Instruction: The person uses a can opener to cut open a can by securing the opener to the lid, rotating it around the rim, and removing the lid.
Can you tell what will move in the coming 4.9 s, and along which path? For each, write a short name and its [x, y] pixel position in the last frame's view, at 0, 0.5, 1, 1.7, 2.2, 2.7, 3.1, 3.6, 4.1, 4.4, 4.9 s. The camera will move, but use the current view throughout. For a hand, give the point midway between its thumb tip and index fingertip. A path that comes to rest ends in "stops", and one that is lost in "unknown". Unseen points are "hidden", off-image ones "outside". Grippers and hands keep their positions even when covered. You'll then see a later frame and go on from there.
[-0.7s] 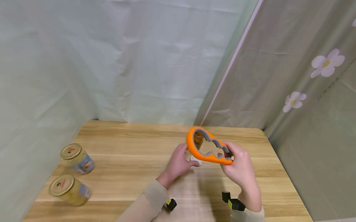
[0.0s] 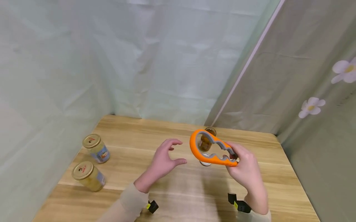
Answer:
glass jar of pale yellow fruit: [91, 178] [91, 178] [91, 178] [91, 178] [91, 178] [91, 178] [91, 178] [92, 178] [92, 178] [96, 176] [124, 164]
gold metal jar lid with white underside: [83, 170] [83, 170] [83, 170] [83, 170] [83, 170] [83, 170] [83, 170] [82, 171] [83, 171] [88, 170] [117, 155]
left hand: [179, 153] [159, 157] [140, 155] [68, 149] [59, 162] [75, 177] [83, 177] [93, 177] [95, 178] [100, 176] [126, 166]

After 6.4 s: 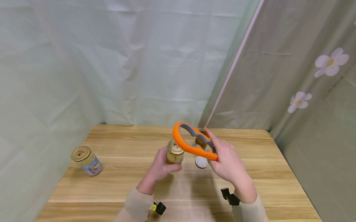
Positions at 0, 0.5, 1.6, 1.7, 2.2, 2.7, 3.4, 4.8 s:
orange and gray jar opener: [195, 142] [186, 145] [181, 150] [181, 149] [180, 149] [179, 149] [178, 151] [179, 154]
glass jar of pale yellow fruit: [175, 156] [179, 158] [183, 161] [183, 161] [183, 161] [182, 162] [181, 162] [183, 167]
gold metal jar lid with white underside: [176, 147] [181, 148] [186, 151] [186, 151] [185, 151] [184, 151] [184, 153] [185, 155]
left hand: [176, 160] [180, 160] [185, 163] [185, 162] [184, 162] [184, 164] [182, 166] [183, 169]
right hand: [203, 143] [198, 144] [194, 148] [195, 147] [189, 150] [189, 150] [187, 153] [191, 152]

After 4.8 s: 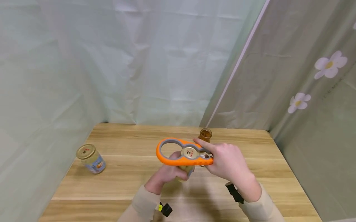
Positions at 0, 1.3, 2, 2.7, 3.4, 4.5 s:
orange and gray jar opener: [184, 152] [197, 149] [210, 140] [214, 138] [214, 139] [212, 140]
glass jar of pale yellow fruit: [187, 165] [187, 165] [186, 161] [180, 151] [175, 146] [176, 137]
gold metal jar lid with white underside: [190, 153] [203, 151] [213, 143] [218, 141] [218, 142] [216, 143]
left hand: [188, 166] [187, 173] [185, 170] [181, 158] [175, 146] [175, 137]
right hand: [196, 150] [205, 148] [214, 144] [217, 143] stops

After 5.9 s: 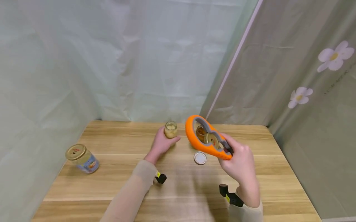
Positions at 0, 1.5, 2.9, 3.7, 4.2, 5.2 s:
orange and gray jar opener: [208, 138] [205, 141] [191, 149] [190, 152] [189, 155] [186, 159]
gold metal jar lid with white underside: [211, 141] [209, 144] [196, 150] [195, 154] [194, 156] [192, 160]
left hand: [171, 132] [153, 130] [176, 145] [180, 149] [184, 152] [183, 153]
right hand: [214, 144] [210, 146] [198, 150] [197, 151] [196, 151] [193, 153]

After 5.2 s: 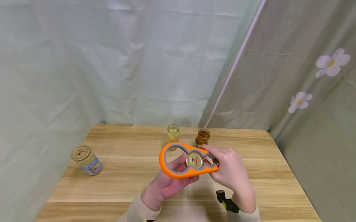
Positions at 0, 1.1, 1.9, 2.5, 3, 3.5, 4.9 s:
orange and gray jar opener: [189, 160] [188, 161] [192, 156] [197, 151] [199, 150] stops
gold metal jar lid with white underside: [194, 161] [193, 161] [192, 159] [186, 153] [178, 149] [170, 145] [169, 154]
left hand: [186, 154] [185, 154] [187, 155] [183, 151] [171, 144] [168, 144] [168, 154]
right hand: [196, 155] [195, 153] [203, 148] [208, 146] [209, 144] stops

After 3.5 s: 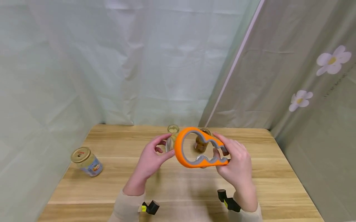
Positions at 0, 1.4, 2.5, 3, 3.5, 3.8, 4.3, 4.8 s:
gold metal jar lid with white underside: [170, 145] [169, 155] [173, 156] stops
left hand: [168, 144] [168, 155] [172, 159] [171, 160] [170, 159] [170, 159] [169, 157] [167, 155]

